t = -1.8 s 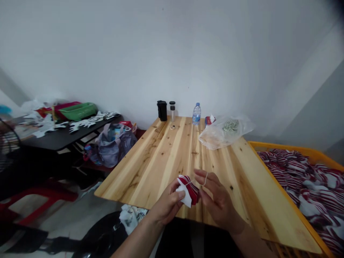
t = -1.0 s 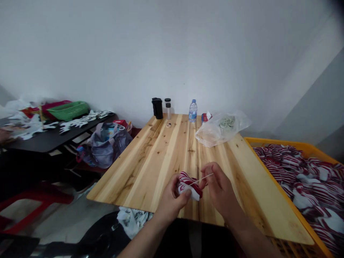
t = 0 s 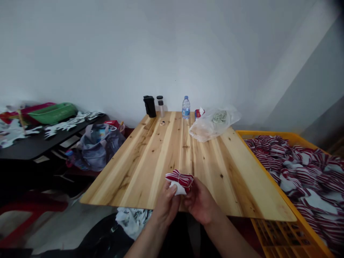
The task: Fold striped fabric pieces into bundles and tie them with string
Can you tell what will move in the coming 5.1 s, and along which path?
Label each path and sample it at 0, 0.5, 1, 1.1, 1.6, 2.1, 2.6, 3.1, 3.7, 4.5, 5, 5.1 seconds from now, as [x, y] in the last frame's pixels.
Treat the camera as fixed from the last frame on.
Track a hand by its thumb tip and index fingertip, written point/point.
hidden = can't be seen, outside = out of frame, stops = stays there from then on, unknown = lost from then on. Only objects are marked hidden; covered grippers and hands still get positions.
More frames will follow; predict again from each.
stack of red and white fabric pieces: [180, 182] [178, 191] [175, 183] [174, 183] [181, 194] [178, 205] [176, 186] [176, 190] [169, 173] [180, 180] [184, 167] [182, 165]
thin pale string: [189, 183] [192, 189] [183, 183] [181, 182] [188, 189] [182, 195] [189, 182] [178, 186] [185, 183] [204, 149] [207, 154] [207, 154]
left hand: [177, 185]/[180, 174] [173, 196]/[179, 183] [168, 184]/[172, 175] [169, 183]/[173, 176] [172, 196]/[179, 186] [173, 208]/[181, 198] [170, 188]/[175, 175] [171, 196]/[176, 181] [169, 174]/[172, 171] [181, 185]/[183, 167] [185, 173]/[181, 156] [185, 172]/[180, 156]
right hand: [189, 175]/[184, 179] [193, 174]/[186, 190] [182, 181]/[185, 185] [182, 184]/[184, 185] [182, 187]/[183, 184] [185, 193]/[189, 192] [195, 178]/[193, 176] [187, 187]/[181, 186] [195, 186]/[195, 189] [204, 148]/[203, 147] [188, 172]/[186, 160] [186, 172]/[183, 162]

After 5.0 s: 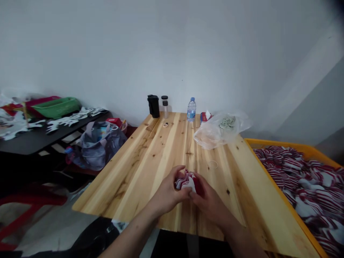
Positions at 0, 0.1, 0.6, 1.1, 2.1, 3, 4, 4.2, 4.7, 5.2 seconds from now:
stack of red and white fabric pieces: [188, 182] [186, 180] [183, 184] [182, 179] [181, 186] [181, 187] [168, 196] [168, 195] [169, 196] [188, 197]
left hand: [190, 190]/[186, 168] [189, 189]/[184, 168] [174, 176]/[183, 175] [179, 182]/[182, 170] [187, 191]/[182, 175] [184, 187]/[181, 177] [170, 192]/[171, 181] [169, 192]/[169, 182] [173, 194]/[171, 183] [189, 199]/[188, 185]
right hand: [193, 190]/[190, 173] [191, 191]/[187, 176] [188, 187]/[189, 178] [191, 189]/[188, 176] [194, 193]/[188, 185] [214, 182]/[212, 177] [182, 198]/[174, 191] [191, 186]/[184, 178] [186, 205]/[178, 197] [198, 212]/[194, 200]

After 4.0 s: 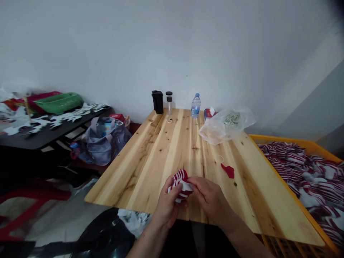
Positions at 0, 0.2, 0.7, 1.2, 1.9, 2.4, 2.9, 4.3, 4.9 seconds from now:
stack of red and white fabric pieces: [180, 186] [180, 185] [181, 186] [199, 187] [198, 186] [187, 191] [183, 191] [199, 187] [192, 190]
left hand: [182, 182]/[181, 173] [181, 182]/[179, 174] [185, 184]/[181, 174] [201, 188]/[197, 176] [200, 184]/[196, 174] [187, 189]/[187, 180] [182, 185]/[182, 178] [206, 188]/[197, 175] [199, 188]/[192, 176]
right hand: [194, 187]/[186, 182] [201, 177]/[194, 169] [198, 194]/[190, 187] [210, 200]/[206, 189] [235, 168]/[234, 168] [196, 202]/[191, 193] [205, 178]/[200, 179] [236, 169]/[235, 170] [235, 173]/[233, 171]

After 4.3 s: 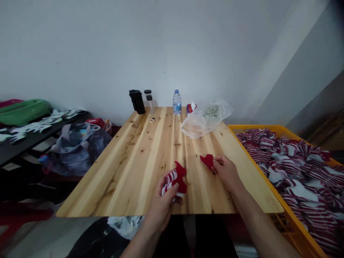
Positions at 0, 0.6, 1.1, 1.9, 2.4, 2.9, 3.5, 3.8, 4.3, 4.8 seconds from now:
stack of red and white fabric pieces: [174, 183] [167, 187] [161, 192] [161, 183] [164, 181] [165, 181] [166, 176] [160, 184] [174, 192] [174, 190]
left hand: [179, 184]/[173, 172] [172, 185]/[169, 174] [162, 190]/[163, 179] [164, 181]/[167, 176] [166, 178]/[169, 173] [168, 179]/[169, 171] [169, 174]/[173, 166] [163, 181]/[164, 172] [169, 184]/[172, 179] [171, 182]/[173, 178]
right hand: [213, 160]/[212, 161] [210, 164]/[209, 163] [174, 199]/[167, 192] [184, 168]/[182, 168] [181, 175]/[181, 171] [180, 177]/[180, 176] [179, 176]/[179, 172] [173, 194]/[172, 182] [182, 198]/[180, 190] [183, 197]/[179, 188]

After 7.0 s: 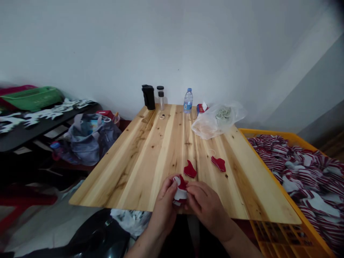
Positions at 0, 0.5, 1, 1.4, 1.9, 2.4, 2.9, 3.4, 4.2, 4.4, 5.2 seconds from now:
stack of red and white fabric pieces: [180, 191] [175, 187] [179, 190] [189, 193] [189, 186] [184, 191] [179, 199] [175, 190] [176, 187] [182, 192] [186, 187]
red fabric piece: hidden hidden hidden [204, 180] [219, 162] [219, 164] [219, 164] [219, 164] [219, 164] [219, 164] hidden
left hand: [177, 181]/[179, 177] [172, 177]/[174, 173] [176, 182]/[180, 177] [185, 181]/[187, 175] [186, 174]/[188, 171] [178, 184]/[184, 177] [172, 192]/[179, 183] [179, 194]/[176, 175] [182, 192]/[179, 173] [179, 187]/[182, 174] [189, 187]/[185, 169]
right hand: [192, 193]/[187, 190] [193, 173]/[190, 175] [183, 199]/[179, 194] [214, 178]/[211, 180] [225, 161]/[226, 166] [186, 208]/[184, 201] [187, 209]/[181, 205] [200, 180]/[196, 179] [186, 196]/[181, 187] [189, 202]/[182, 193] [226, 160]/[224, 165]

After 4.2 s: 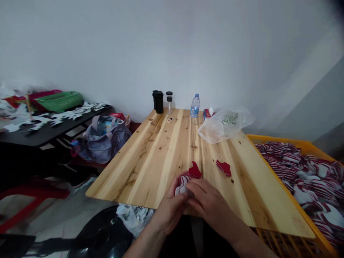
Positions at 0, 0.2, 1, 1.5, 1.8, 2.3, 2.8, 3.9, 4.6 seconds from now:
stack of red and white fabric pieces: [183, 186] [188, 191] [192, 187] [191, 187] [192, 193] [182, 187] [178, 183] [202, 197] [198, 188]
red fabric piece: hidden hidden hidden hidden hidden [193, 179] [192, 168] [196, 169] [196, 169]
left hand: [188, 191]/[185, 173] [185, 186]/[189, 174] [194, 186]/[191, 170] [193, 185]/[188, 169] [187, 190]/[190, 176] [179, 184]/[180, 173] [174, 178]/[176, 170] [193, 190]/[204, 182] [201, 189]/[199, 176]
right hand: [191, 195]/[187, 186] [194, 201]/[188, 192] [232, 164]/[230, 170] [218, 179]/[218, 174] [196, 207]/[194, 197] [199, 188]/[196, 186] [192, 176]/[193, 176] [206, 211]/[204, 207] [205, 203]/[201, 200]

